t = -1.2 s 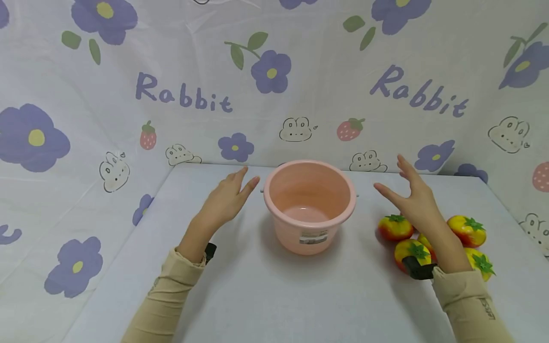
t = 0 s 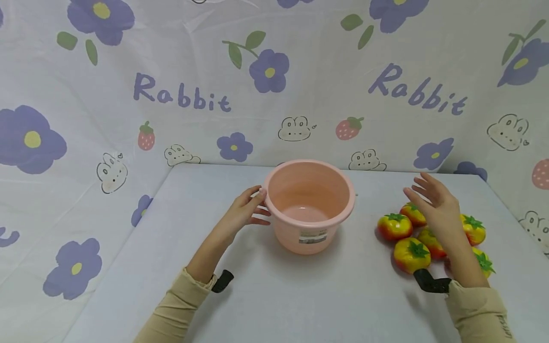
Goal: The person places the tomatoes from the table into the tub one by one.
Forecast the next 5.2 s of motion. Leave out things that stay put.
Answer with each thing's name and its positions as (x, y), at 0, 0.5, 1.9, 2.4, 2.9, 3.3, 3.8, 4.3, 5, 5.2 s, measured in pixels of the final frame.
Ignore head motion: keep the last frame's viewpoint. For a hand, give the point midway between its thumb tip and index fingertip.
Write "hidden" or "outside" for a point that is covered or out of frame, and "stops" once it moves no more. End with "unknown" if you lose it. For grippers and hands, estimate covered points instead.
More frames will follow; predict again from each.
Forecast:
yellow-red tomato with green top: (477, 264) (477, 264) (477, 264) (477, 264) (468, 266) (469, 266) (478, 247) (458, 231) (424, 208) (416, 202)
right hand: (407, 180) (433, 184) (473, 211) (473, 225) (465, 234) (464, 233) (463, 218) (444, 203) (413, 184) (405, 179)

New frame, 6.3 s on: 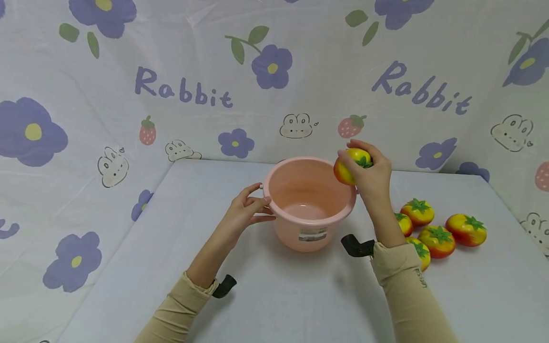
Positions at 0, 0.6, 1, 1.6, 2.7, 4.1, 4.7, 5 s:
yellow-red tomato with green top: (353, 167) (321, 165) (306, 165) (292, 174) (305, 217) stops
right hand: (344, 149) (312, 149) (299, 150) (287, 160) (298, 163) (372, 167) (407, 181) (421, 187)

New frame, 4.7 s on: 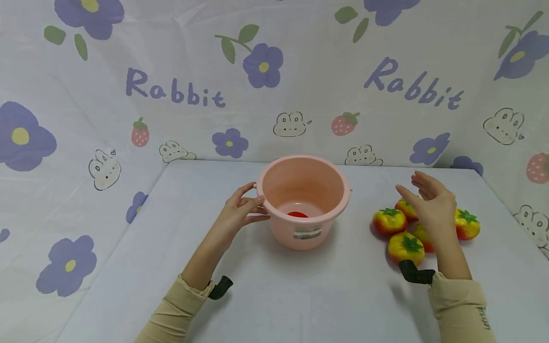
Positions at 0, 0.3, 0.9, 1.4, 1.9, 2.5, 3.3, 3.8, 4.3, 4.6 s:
yellow-red tomato with green top: (465, 225) (465, 225) (465, 225) (465, 225) (460, 223) (458, 222) (448, 207) (437, 189) (410, 176) (392, 168)
right hand: (401, 177) (415, 182) (449, 193) (455, 202) (453, 209) (446, 207) (432, 194) (422, 178) (399, 166) (382, 159)

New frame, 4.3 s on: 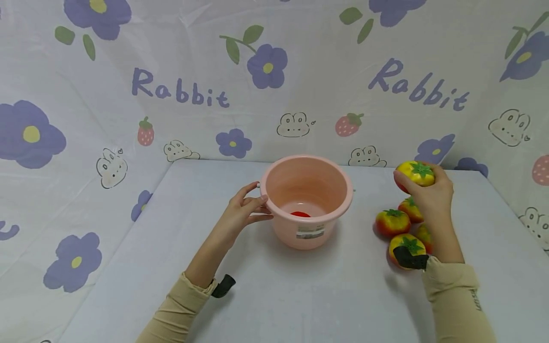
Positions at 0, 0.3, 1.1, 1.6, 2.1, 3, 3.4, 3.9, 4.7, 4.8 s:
yellow-red tomato with green top: (414, 177) (396, 169) (345, 153) (320, 158) (300, 170) (294, 203) (325, 211) stops
right hand: (403, 167) (385, 160) (339, 147) (313, 153) (295, 164) (287, 175) (293, 166) (306, 165) (339, 164) (347, 165)

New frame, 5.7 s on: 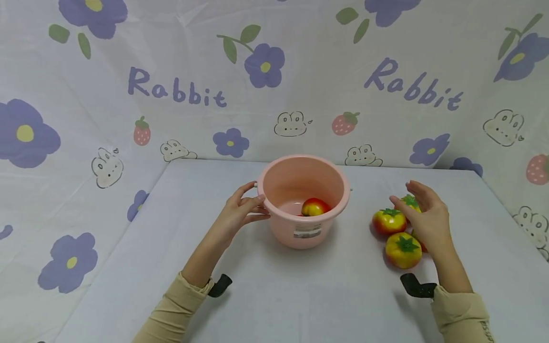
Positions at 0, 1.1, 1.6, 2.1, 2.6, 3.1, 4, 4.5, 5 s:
yellow-red tomato with green top: (423, 241) (423, 241) (429, 234) (430, 235) (429, 234) (435, 228) (413, 197) (393, 180) (368, 166)
right hand: (396, 187) (425, 212) (417, 212) (417, 212) (415, 213) (421, 207) (400, 179) (381, 164) (358, 152)

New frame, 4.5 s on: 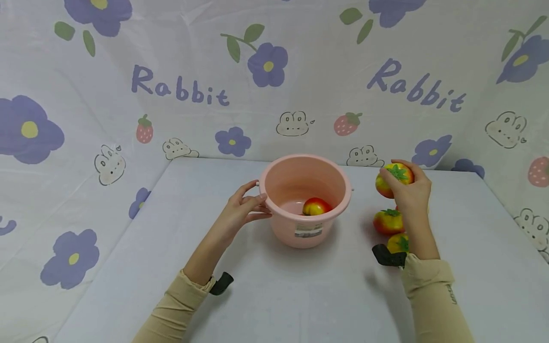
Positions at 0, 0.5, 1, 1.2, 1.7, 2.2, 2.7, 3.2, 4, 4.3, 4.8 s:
yellow-red tomato with green top: (395, 180) (370, 166) (346, 158) (338, 158) (316, 158) (299, 162) (293, 170) (291, 178) (286, 207) stops
right hand: (382, 164) (360, 152) (338, 146) (329, 146) (308, 147) (293, 151) (287, 159) (285, 166) (289, 161) (301, 160) (328, 158)

